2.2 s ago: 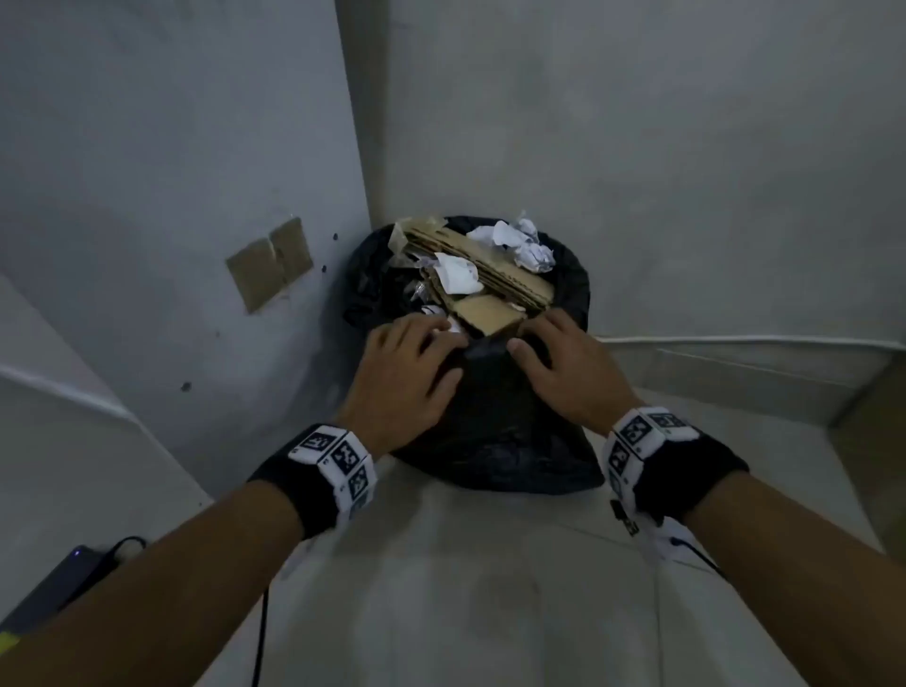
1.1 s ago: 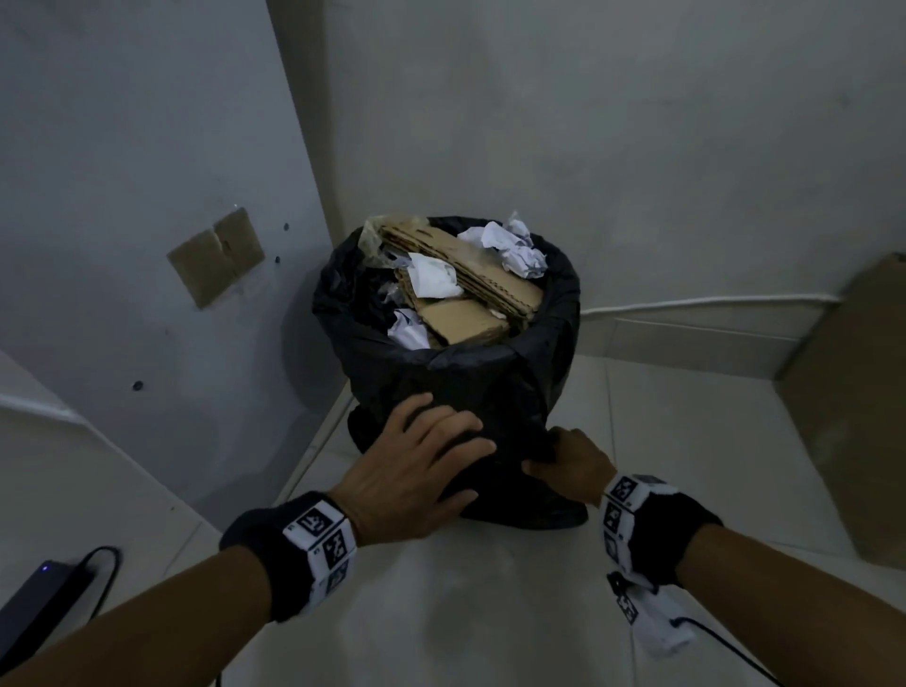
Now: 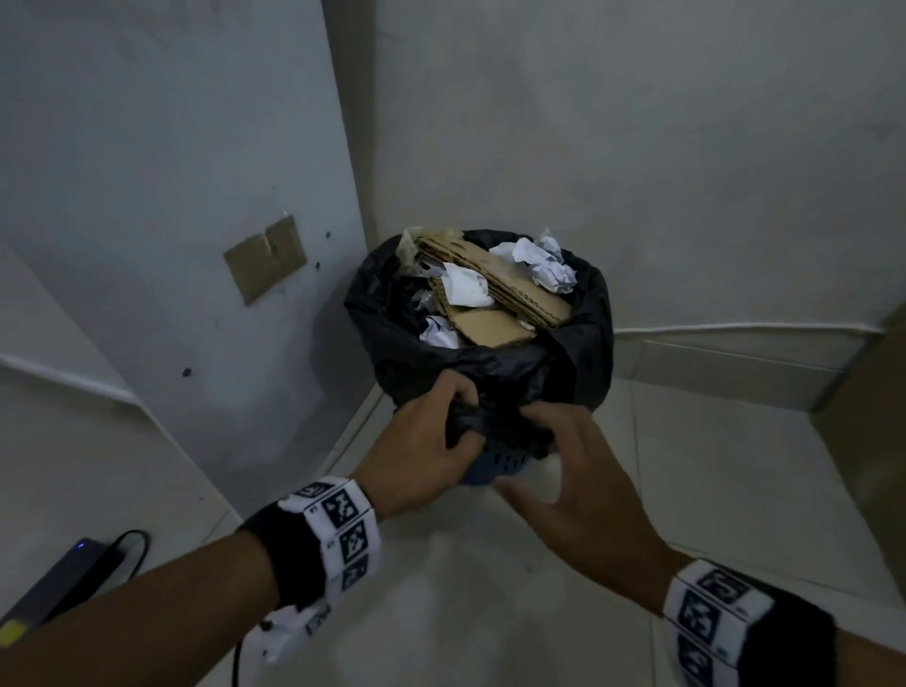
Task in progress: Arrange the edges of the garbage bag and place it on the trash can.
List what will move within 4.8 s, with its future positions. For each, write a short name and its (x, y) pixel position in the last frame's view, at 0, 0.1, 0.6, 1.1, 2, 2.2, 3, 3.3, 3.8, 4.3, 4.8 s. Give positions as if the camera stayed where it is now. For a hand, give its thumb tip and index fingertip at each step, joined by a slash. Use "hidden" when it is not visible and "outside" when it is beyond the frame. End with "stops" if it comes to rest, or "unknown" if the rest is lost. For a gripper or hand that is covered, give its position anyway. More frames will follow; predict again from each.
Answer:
black garbage bag with red drawstring: (481, 340) (482, 340) (483, 349) (482, 339) (467, 314) (467, 321) (487, 317) (479, 315) (461, 300) (462, 307) (458, 298)
blue plastic mesh trash can: (488, 460) (488, 460) (488, 460) (490, 446) (472, 422) (475, 427) (500, 429) (475, 417) (460, 408) (474, 420) (473, 411)
left hand: (478, 426)/(475, 410) (497, 433)/(492, 419) (493, 474)/(471, 448) (471, 437)/(448, 435) (492, 399)/(486, 364) (503, 378)/(488, 383) (526, 386)/(502, 377) (490, 351)/(467, 378) (467, 335)/(470, 315) (490, 359)/(454, 377) (463, 346)/(438, 376)
right hand: (503, 475)/(519, 419) (484, 469)/(494, 419) (524, 478)/(531, 447) (578, 402)/(562, 378) (493, 365)/(505, 355) (586, 358)/(598, 383) (624, 350)/(631, 333) (558, 361)/(554, 339) (490, 332)/(500, 343) (563, 361)/(541, 380) (565, 269)/(568, 261)

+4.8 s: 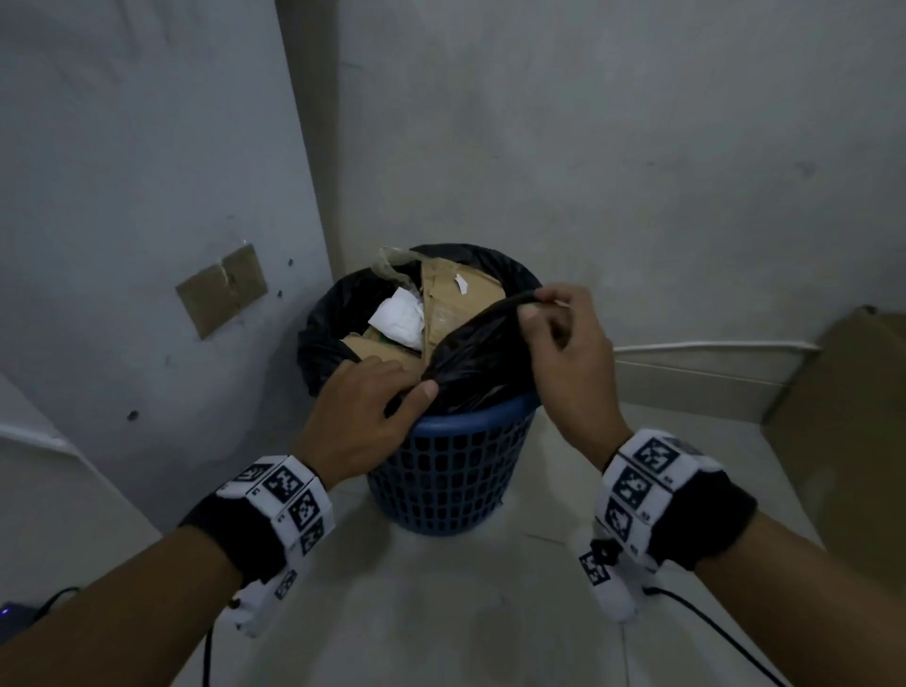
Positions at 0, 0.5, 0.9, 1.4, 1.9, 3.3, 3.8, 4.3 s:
black garbage bag with red drawstring: (425, 331) (425, 332) (428, 337) (448, 345) (443, 340) (425, 341) stops
blue plastic mesh trash can: (442, 465) (444, 465) (447, 472) (453, 476) (452, 480) (423, 471) (436, 474) (436, 465)
left hand: (431, 379)/(406, 411) (447, 356)/(446, 343) (491, 397)/(447, 431) (411, 382)/(385, 418) (463, 420)/(451, 412) (373, 356)/(370, 392) (479, 393)/(464, 363) (462, 378)/(444, 401)
right hand: (530, 302)/(533, 294) (519, 350)/(511, 345) (570, 368)/(561, 387) (521, 361)/(534, 372) (512, 346)/(516, 344) (484, 378)/(488, 389) (569, 341)/(561, 376) (562, 315)/(558, 353)

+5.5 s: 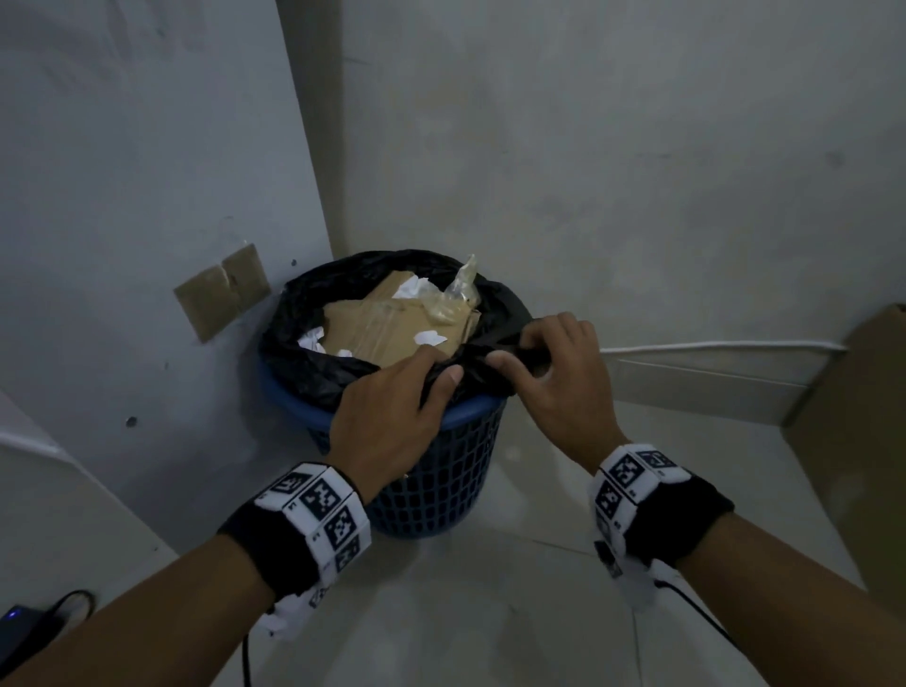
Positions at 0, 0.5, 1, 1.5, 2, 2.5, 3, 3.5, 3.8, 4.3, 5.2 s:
black garbage bag with red drawstring: (399, 333) (411, 336) (415, 337) (415, 334) (429, 337) (417, 328) (410, 326) (387, 332) (364, 333) (380, 337) (402, 335)
blue plastic mesh trash can: (425, 470) (422, 470) (417, 472) (420, 475) (433, 481) (415, 466) (416, 473) (411, 461) (398, 467) (419, 474) (419, 474)
left hand: (458, 368)/(446, 373) (432, 377)/(397, 408) (385, 369)/(343, 416) (397, 375)/(401, 344) (451, 393)/(423, 419) (344, 362)/(330, 380) (449, 383)/(448, 354) (381, 385)/(357, 421) (317, 346)/(316, 348) (444, 430)/(435, 417) (404, 407)/(395, 394)
right hand: (499, 346)/(527, 354) (543, 345)/(537, 386) (528, 315)/(555, 287) (473, 374)/(491, 396) (564, 339)/(541, 388) (486, 341)/(498, 343) (467, 372)/(457, 366) (530, 306)/(558, 282) (465, 371)/(453, 364) (495, 375)/(471, 354) (556, 356)/(566, 368)

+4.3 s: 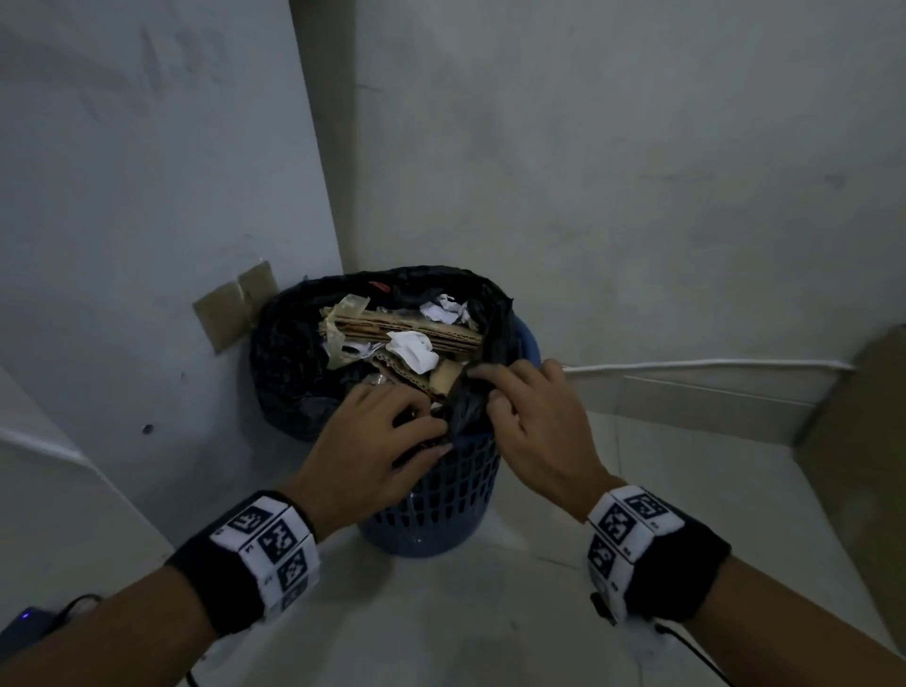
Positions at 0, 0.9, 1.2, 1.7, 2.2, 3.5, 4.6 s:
black garbage bag with red drawstring: (385, 351) (406, 349) (406, 354) (410, 352) (418, 351) (436, 349) (387, 352)
left hand: (445, 443)/(437, 430) (407, 420)/(399, 407) (388, 433)/(397, 433) (393, 443)/(382, 440) (369, 441)/(325, 372) (312, 357)/(297, 381) (214, 342)/(218, 354)
right hand: (496, 390)/(473, 369) (556, 372)/(565, 384) (546, 393)/(548, 371) (497, 408)/(510, 420) (527, 409)/(546, 413) (580, 350)/(593, 321) (540, 327)/(569, 319)

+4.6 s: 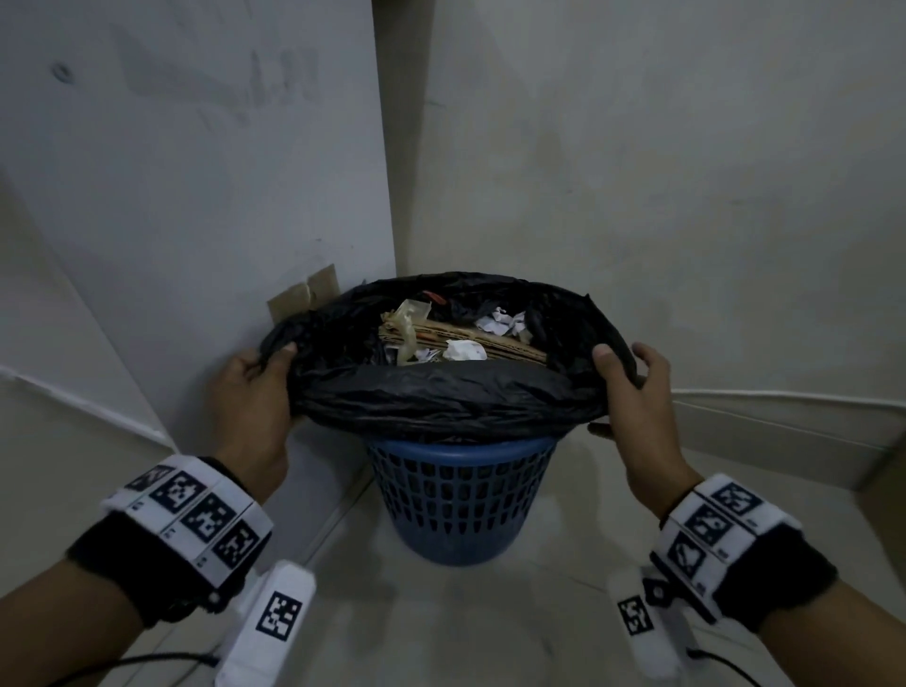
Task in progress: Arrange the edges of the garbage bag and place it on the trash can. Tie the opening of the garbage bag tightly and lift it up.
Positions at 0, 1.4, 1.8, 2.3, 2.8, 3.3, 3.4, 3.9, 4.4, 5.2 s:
black garbage bag with red drawstring: (447, 360) (484, 361) (479, 367) (482, 381) (455, 375) (442, 393) (438, 393) (445, 390) (454, 389) (462, 391)
left hand: (289, 339)/(292, 351) (384, 330)/(374, 300) (522, 465)/(529, 429) (374, 386)/(403, 377) (536, 383)/(555, 369) (504, 447)/(500, 479) (507, 429)/(513, 451) (521, 346)/(531, 379) (579, 371)/(580, 371) (537, 348)/(513, 387)
right hand: (602, 346)/(629, 340) (598, 342)/(622, 279) (533, 413)/(531, 384) (607, 389)/(602, 377) (558, 453)/(558, 430) (550, 354)/(542, 343) (534, 370)/(545, 351) (538, 350)/(544, 354) (559, 331)/(573, 366) (606, 303)/(612, 334)

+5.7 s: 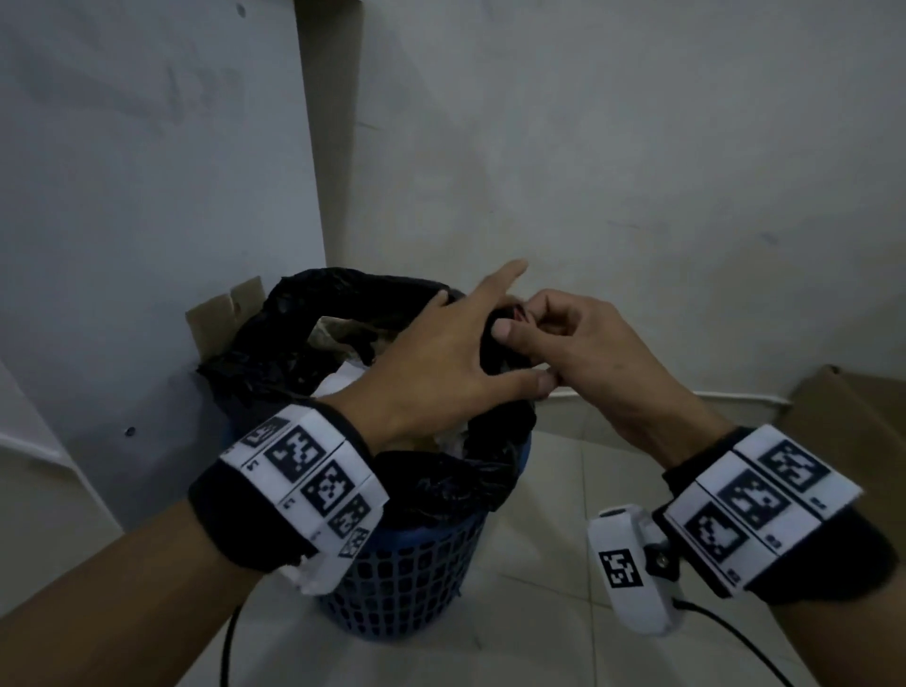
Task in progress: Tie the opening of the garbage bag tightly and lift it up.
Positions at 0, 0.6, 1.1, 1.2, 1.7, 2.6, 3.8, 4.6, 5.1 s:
black garbage bag with red drawstring: (375, 397) (373, 403) (379, 416) (377, 417) (374, 403) (359, 401) (363, 386) (369, 380) (370, 375)
left hand: (553, 375)/(534, 272) (515, 347)/(490, 373) (498, 365)/(517, 358) (510, 346)/(532, 356) (437, 379)/(401, 399) (263, 383)/(192, 370) (286, 281)/(320, 279) (261, 265)/(300, 305) (280, 311)/(278, 292)
right hand: (497, 320)/(517, 340) (528, 315)/(526, 339) (555, 275)/(549, 291) (563, 265)/(561, 285) (632, 311)/(645, 321) (337, 415)/(333, 373) (425, 296)/(409, 301) (372, 334)/(381, 327) (343, 447)/(333, 427)

